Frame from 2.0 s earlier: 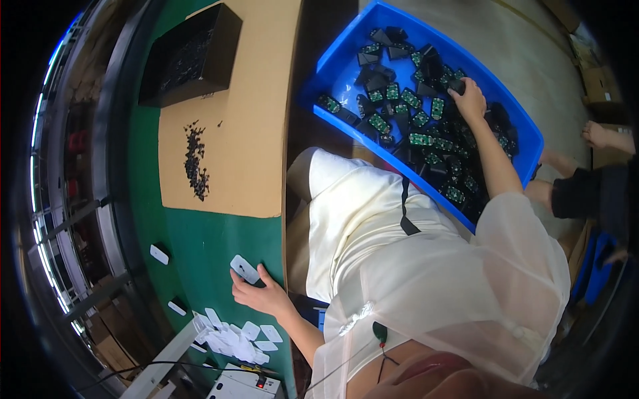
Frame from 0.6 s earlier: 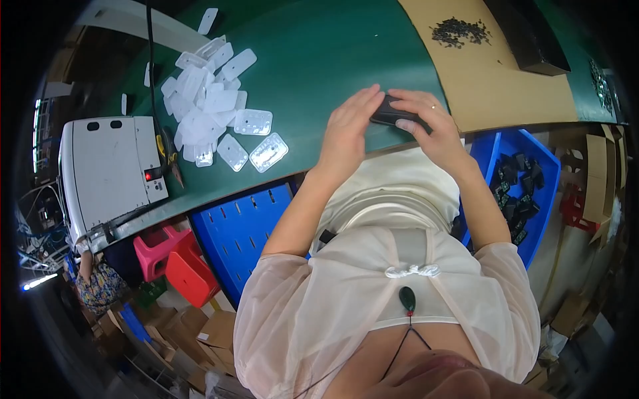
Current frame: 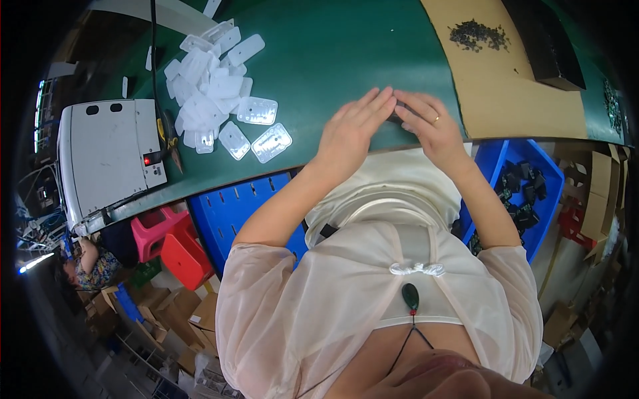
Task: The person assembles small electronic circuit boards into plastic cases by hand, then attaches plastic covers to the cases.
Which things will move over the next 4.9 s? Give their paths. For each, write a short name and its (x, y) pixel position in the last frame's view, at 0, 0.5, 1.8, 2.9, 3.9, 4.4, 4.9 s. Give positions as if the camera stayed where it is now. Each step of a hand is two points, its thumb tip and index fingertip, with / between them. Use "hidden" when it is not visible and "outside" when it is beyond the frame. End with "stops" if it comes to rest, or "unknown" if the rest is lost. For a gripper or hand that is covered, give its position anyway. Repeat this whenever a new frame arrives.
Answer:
translucent plastic cover: (401, 93) (404, 72) hidden outside stops
black case with circuit board: (396, 110) (400, 61) hidden hidden hidden hidden hidden
translucent plastic cover: (271, 143) (271, 143) (270, 141) (407, 122) (429, 124) (433, 121) (430, 128)
left hand: (371, 123)/(393, 99) (390, 73)/(384, 48) (273, 140)/(257, 126) (395, 112)/(404, 99) (421, 125)/(422, 106) (421, 128)/(420, 127) (419, 130)/(416, 132)
right hand: (409, 122)/(399, 108) (431, 90)/(428, 79) (436, 88)/(432, 84) (470, 71)/(470, 63) (439, 132)/(445, 131) (426, 130)/(433, 133) (427, 137)/(437, 115)

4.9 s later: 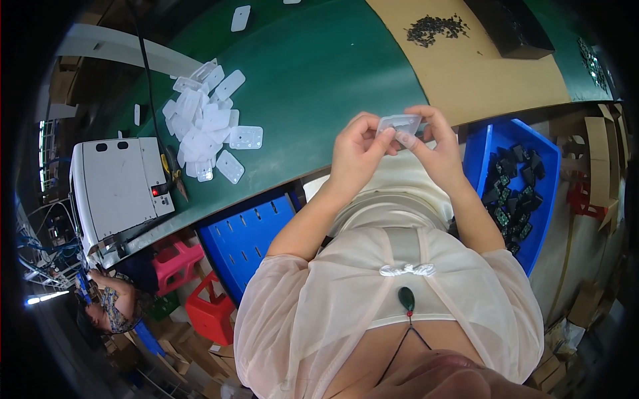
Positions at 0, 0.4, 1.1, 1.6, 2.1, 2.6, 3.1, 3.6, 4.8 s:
translucent plastic cover: (399, 125) (401, 134) (317, 103) (315, 100) (318, 104) (318, 104) (318, 104) (317, 120) (338, 139)
black case with circuit board: hidden hidden hidden hidden (493, 182) (483, 113) (375, 49) (381, 85) (346, 126)
black case with circuit board: hidden hidden hidden hidden hidden (486, 80) (369, 27) (377, 48) (377, 48)
black case with circuit board: hidden hidden hidden hidden hidden (481, 70) (348, 28) (358, 30) (358, 30)
small black pin: hidden hidden (317, 99) (316, 96) (319, 102) (319, 102) (319, 102) (320, 119) hidden
left hand: (392, 130)/(390, 133) (392, 138)/(394, 135) (288, 84)/(293, 80) (290, 99)/(282, 90) (299, 106)/(282, 90) (317, 113)/(292, 93) (327, 128)/(306, 105) (325, 135)/(307, 109) (325, 138)/(333, 115)
right hand: (401, 134)/(407, 113) (401, 139)/(410, 133) (498, 151)/(502, 149) (478, 175)/(494, 176) (488, 182)/(500, 177) (480, 89)/(496, 69) (355, 34)/(362, 10) (381, 101)/(375, 68) (364, 132)/(345, 116)

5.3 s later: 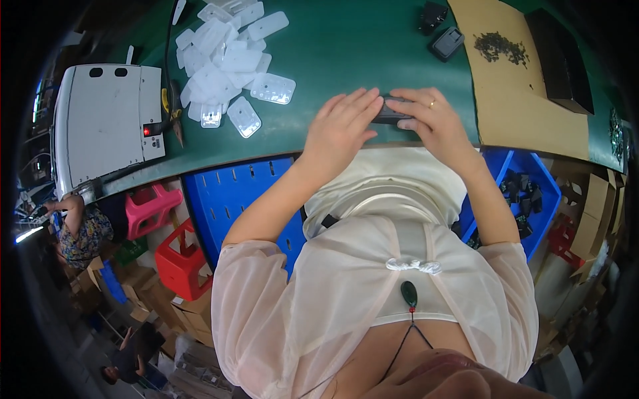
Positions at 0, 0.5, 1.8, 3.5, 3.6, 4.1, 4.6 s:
translucent plastic cover: (391, 121) outside hidden outside stops
translucent plastic cover: (273, 89) (273, 89) (273, 89) (428, 98) (429, 100) (432, 103) (436, 119)
black case with circuit board: (392, 110) outside hidden hidden hidden hidden hidden
left hand: (364, 125)/(384, 100) outside (287, 119)/(285, 108) (417, 104)/(422, 100) (417, 108)/(422, 101) (418, 113)/(415, 109) (419, 117)/(417, 114)
right hand: (406, 120)/(394, 98) (441, 106)/(439, 96) (487, 50)/(492, 44) (439, 111)/(440, 102) (436, 112)/(437, 108) (426, 117)/(432, 115) (429, 121)/(442, 109)

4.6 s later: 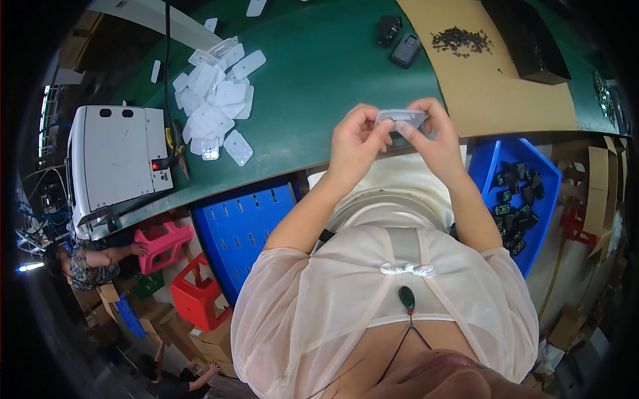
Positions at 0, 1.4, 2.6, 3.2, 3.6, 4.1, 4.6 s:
translucent plastic cover: (401, 119) (359, 120) (351, 6) outside outside stops
translucent plastic cover: (238, 148) (238, 148) (238, 148) (238, 148) (238, 148) (230, 142) (279, 135)
black case with circuit board: (405, 50) (366, 105) (355, 15) hidden hidden hidden hidden
left hand: (390, 121)/(388, 119) (343, 127)/(345, 93) (345, 15)/(340, 15) outside (363, 65)/(359, 58) (256, 145)/(241, 139) (283, 137)/(274, 118)
right hand: (400, 124)/(411, 110) (386, 113)/(377, 92) (414, 99)/(410, 91) (413, 103)/(407, 95) (468, 57)/(473, 51) (464, 55)/(466, 53) (471, 64)/(471, 61)

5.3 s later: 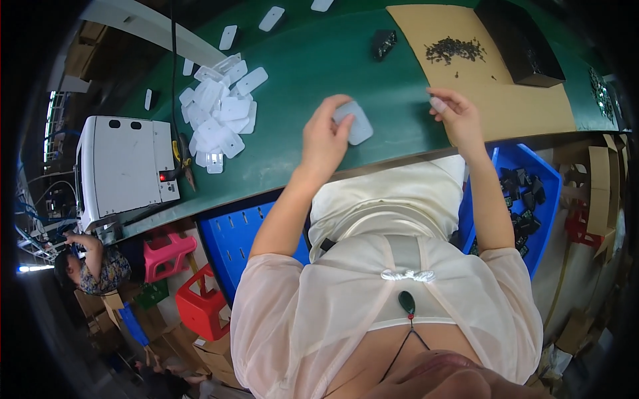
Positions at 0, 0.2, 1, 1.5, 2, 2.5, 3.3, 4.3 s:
translucent plastic cover: (353, 122) (386, 120) (389, 137) (390, 120) (388, 127) (389, 132) (336, 123) (360, 140)
black case with circuit board: (383, 44) (383, 44) (383, 44) (383, 44) (383, 44) (383, 44) (386, 51) (374, 131)
small black pin: hidden (412, 108) (390, 123) (389, 125) hidden hidden (343, 120) hidden
left hand: (353, 119)/(346, 103) (381, 115)/(385, 106) (386, 128)/(386, 123) (382, 127)/(384, 125) (386, 132)/(383, 132) (383, 133)/(383, 130) (340, 110)/(332, 100) (343, 138)/(357, 117)
right hand: (433, 100)/(428, 89) (415, 114)/(407, 95) (398, 127)/(400, 121) (396, 130)/(400, 131) (395, 132)/(399, 134) (393, 136)/(402, 128) (404, 48)/(377, 37) (388, 140)/(379, 118)

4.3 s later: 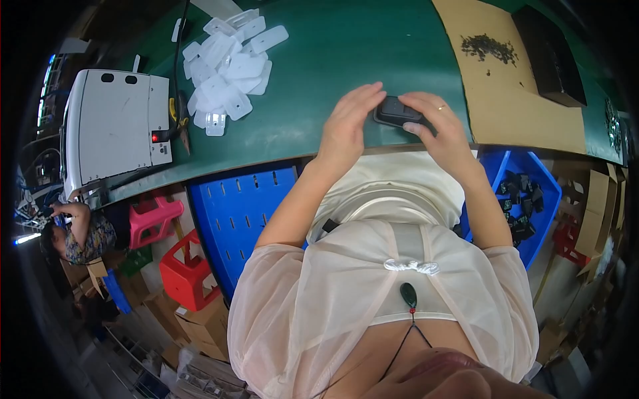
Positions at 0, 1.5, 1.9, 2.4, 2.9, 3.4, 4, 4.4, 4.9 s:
translucent plastic cover: (389, 119) outside outside outside stops
translucent plastic cover: (247, 66) (247, 66) (247, 66) (244, 57) (282, 36) (418, 88) (473, 100) (493, 128) (491, 130)
black case with circuit board: (398, 111) outside hidden hidden hidden hidden hidden hidden hidden
left hand: (363, 112)/(383, 93) outside outside (270, 60)/(259, 41) (270, 49)/(267, 42) (390, 84)/(398, 78) (431, 111)/(438, 105) (410, 108)/(416, 104) (413, 112)/(423, 106)
right hand: (411, 123)/(407, 99) (439, 108)/(438, 99) (441, 110)/(440, 100) (481, 66)/(486, 57) (477, 59)/(479, 57) (481, 73)/(480, 70) (451, 110)/(454, 97) (429, 118)/(436, 105) (434, 119)/(433, 120)

